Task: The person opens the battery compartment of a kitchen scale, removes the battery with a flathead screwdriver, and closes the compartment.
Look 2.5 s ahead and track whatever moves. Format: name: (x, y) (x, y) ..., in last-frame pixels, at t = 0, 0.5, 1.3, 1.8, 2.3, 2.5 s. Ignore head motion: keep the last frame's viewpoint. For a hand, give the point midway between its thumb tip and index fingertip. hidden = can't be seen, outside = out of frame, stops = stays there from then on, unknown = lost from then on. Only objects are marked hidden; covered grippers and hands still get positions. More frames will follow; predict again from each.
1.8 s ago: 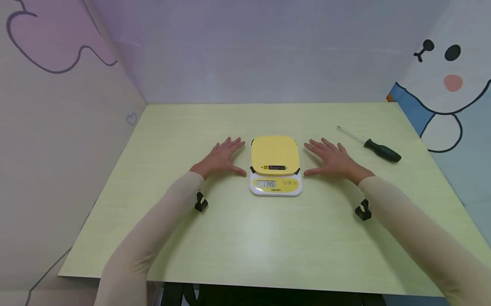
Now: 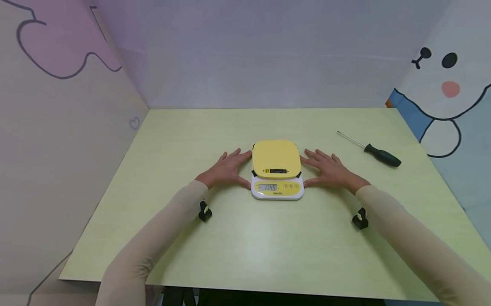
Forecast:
yellow and white kitchen scale: (277, 170) (278, 168) (281, 154) (282, 146) (283, 144) hidden
left hand: (251, 169) (251, 167) (253, 156) (253, 150) (254, 148) unknown
right hand: (301, 171) (302, 169) (307, 156) (308, 151) (307, 148) unknown

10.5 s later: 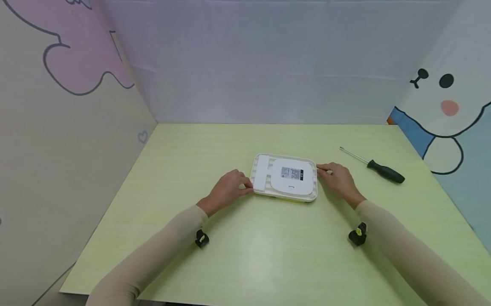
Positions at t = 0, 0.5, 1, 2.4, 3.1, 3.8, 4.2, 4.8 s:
left hand: (252, 192) (254, 194) (258, 173) (264, 173) unknown
right hand: (317, 168) (315, 164) (305, 162) (294, 183) stops

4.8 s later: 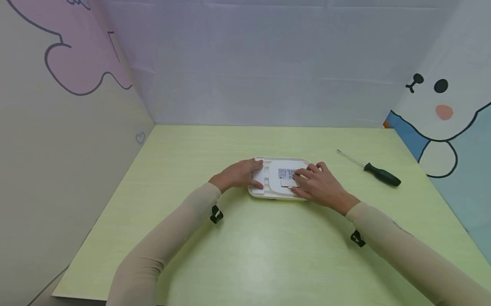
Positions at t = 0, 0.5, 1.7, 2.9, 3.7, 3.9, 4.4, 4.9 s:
white battery cover: (288, 183) (290, 183) (300, 181) (350, 178) stops
right hand: (292, 184) (297, 186) (307, 182) (361, 182) (358, 179) (366, 173) (373, 170) (373, 172)

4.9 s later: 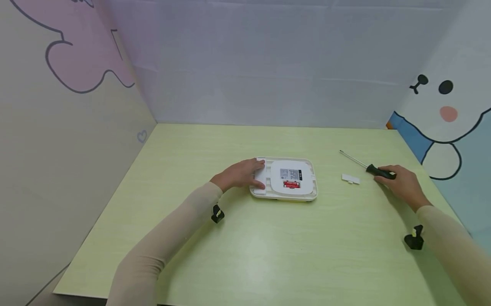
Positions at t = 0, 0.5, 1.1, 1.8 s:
dark green-handled screwdriver: (373, 170) (375, 168) (378, 159) (353, 156)
right hand: (376, 173) (378, 172) (381, 163) (356, 158)

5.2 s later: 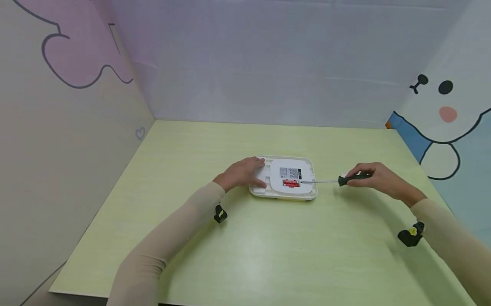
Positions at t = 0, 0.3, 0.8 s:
dark green-handled screwdriver: (343, 181) (343, 174) (337, 170)
right hand: (345, 180) (345, 174) (339, 171)

